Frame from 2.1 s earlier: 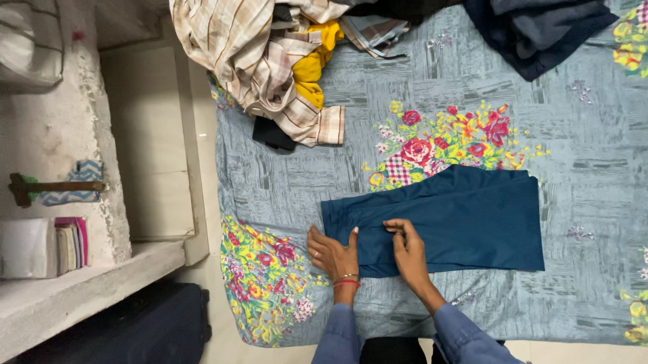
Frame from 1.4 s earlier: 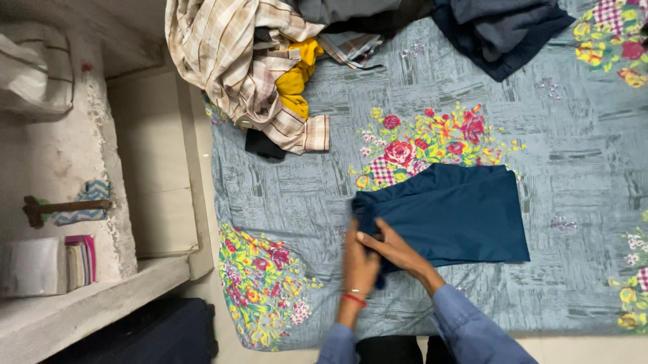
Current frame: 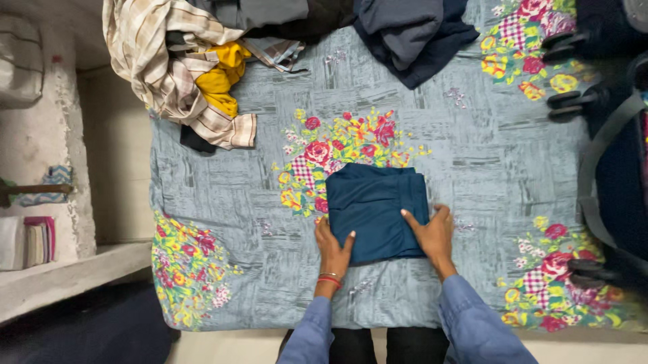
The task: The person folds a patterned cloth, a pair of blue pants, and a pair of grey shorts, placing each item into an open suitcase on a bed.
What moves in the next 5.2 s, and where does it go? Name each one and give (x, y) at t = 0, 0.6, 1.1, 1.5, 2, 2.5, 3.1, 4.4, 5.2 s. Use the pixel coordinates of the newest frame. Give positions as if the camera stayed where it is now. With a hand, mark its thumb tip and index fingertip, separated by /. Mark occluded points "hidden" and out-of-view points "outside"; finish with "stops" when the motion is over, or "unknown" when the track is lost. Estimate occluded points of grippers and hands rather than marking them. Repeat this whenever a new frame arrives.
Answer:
teal blue pants: (377, 212) (391, 219) (403, 193) (401, 224) (396, 227) (382, 236) (434, 269) (646, 278) outside
left hand: (355, 233)/(324, 216) (357, 234)/(353, 235) (356, 214)/(350, 210) (370, 245)/(349, 224) (354, 216)/(371, 208) (344, 217)/(369, 212) (361, 227)/(393, 233) (585, 267)/(583, 256) outside
right hand: (406, 214)/(441, 205) (431, 222)/(426, 227) (446, 211)/(443, 204) (433, 240)/(439, 228) (338, 284)/(330, 250) (460, 246)/(469, 239) (499, 291)/(497, 256) outside outside

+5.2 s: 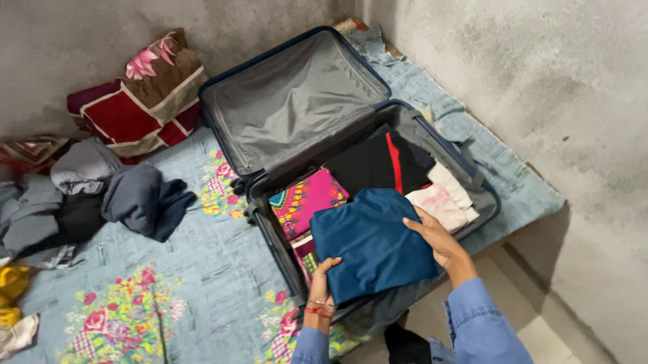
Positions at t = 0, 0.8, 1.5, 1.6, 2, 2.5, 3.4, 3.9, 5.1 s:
teal blue pants: (373, 246) (424, 213) (418, 206) (417, 204) (419, 205) (425, 199) stops
left hand: (338, 261)/(345, 254) (411, 230)/(400, 222) (425, 235)/(398, 208) (435, 239)/(412, 202) (429, 241)/(412, 207) (393, 235)/(370, 216) (304, 278)/(284, 259) (279, 295)/(261, 275) (211, 350)/(189, 334)
right hand: (403, 222)/(398, 209) (452, 192)/(453, 179) (439, 216)/(449, 184) (429, 227)/(436, 193) (431, 226)/(437, 196) (399, 235)/(401, 205) (306, 278)/(296, 255) (277, 298)/(270, 274) (214, 351)/(205, 322)

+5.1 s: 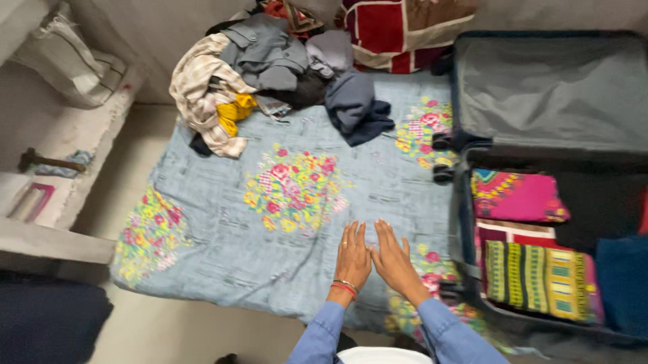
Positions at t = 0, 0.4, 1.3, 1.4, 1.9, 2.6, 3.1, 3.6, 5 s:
grey shorts: (350, 100) (350, 100) (350, 100) (350, 100) (350, 100) (349, 113) (318, 190) (323, 221) (335, 177)
left hand: (367, 248)/(362, 223) (303, 212)/(304, 189) (297, 201)/(299, 177) (297, 195)/(300, 172) (301, 185)/(296, 169) (302, 191)/(303, 177) (308, 191)/(305, 187) (307, 218)/(306, 204) (266, 171)/(269, 167)
right hand: (371, 250)/(378, 224) (311, 222)/(322, 200) (309, 204)/(319, 188) (311, 198)/(321, 183) (329, 149)/(339, 132) (352, 146)/(351, 150) (338, 190)/(332, 185) (369, 200)/(363, 207) (397, 171)/(397, 162)

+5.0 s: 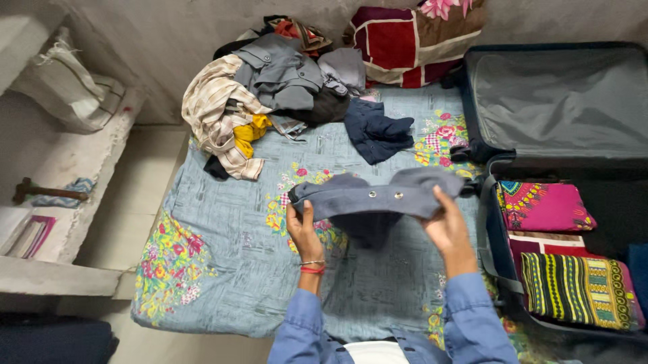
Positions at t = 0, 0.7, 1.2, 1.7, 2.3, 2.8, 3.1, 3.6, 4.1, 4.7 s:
grey shorts: (373, 202) (382, 225) (387, 197) (363, 190) (357, 217) (353, 209) (359, 207) (356, 207) (356, 204) (330, 193)
left hand: (307, 202)/(307, 196) (307, 222)/(308, 226) (336, 181)/(332, 173) (295, 202)/(288, 201) (301, 246)/(289, 233) (360, 272)/(361, 256) (355, 272)/(357, 260) (349, 276)/(351, 263) (346, 269)/(348, 258) (312, 247)/(310, 236)
right hand: (438, 194)/(434, 184) (463, 212)/(464, 221) (457, 192)/(453, 179) (399, 250)/(398, 255) (371, 284)/(378, 290) (366, 264)/(368, 270) (412, 235)/(406, 248) (417, 222)/(415, 232) (401, 196)/(415, 214) (356, 164)/(370, 155)

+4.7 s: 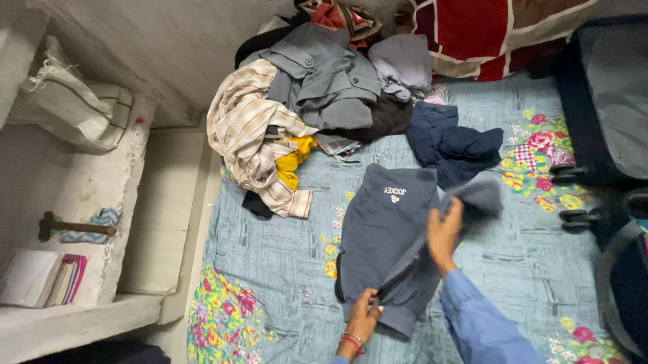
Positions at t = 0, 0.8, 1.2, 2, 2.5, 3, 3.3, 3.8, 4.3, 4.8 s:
grey shorts: (400, 245) (394, 243) (397, 249) (424, 258) (466, 322) (480, 316) (476, 309) (471, 303) (469, 307) (465, 315)
left hand: (380, 307)/(375, 292) (357, 293)/(345, 292) (362, 292)/(369, 292) (410, 309)/(441, 318) (393, 297)/(406, 293) (415, 317)/(394, 312) (418, 311)/(416, 306) (407, 303)/(409, 299) (406, 304)/(408, 303) (334, 310)/(321, 307)
right hand: (434, 210)/(453, 197) (402, 288)/(408, 293) (412, 300)/(412, 307) (455, 339)/(454, 308) outside/(533, 357) outside/(578, 349) outside/(575, 343) outside/(573, 342) outside/(572, 357) (631, 328)/(629, 293)

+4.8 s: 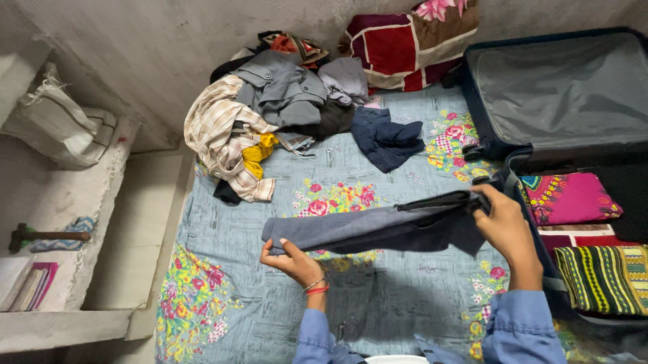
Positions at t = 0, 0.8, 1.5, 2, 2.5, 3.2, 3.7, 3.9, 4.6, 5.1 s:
grey shorts: (377, 226) (360, 248) (359, 252) (361, 253) (360, 258) (360, 259) (359, 262) (360, 262) (321, 249) (323, 254)
left hand: (283, 243)/(273, 243) (298, 291)/(282, 297) (299, 283)/(290, 287) (297, 284)/(291, 291) (300, 297)/(293, 297) (304, 289)/(293, 290) (300, 293)/(295, 289) (299, 299)/(292, 291) (300, 241)/(322, 243) (308, 266)/(300, 258)
right hand: (478, 212)/(474, 190) (434, 283)/(433, 278) (419, 282)/(418, 285) (425, 274)/(428, 279) (413, 284)/(416, 293) (412, 291)/(434, 306) (412, 278)/(432, 306) (411, 272)/(415, 289) (333, 277)/(332, 247) (335, 279)/(346, 260)

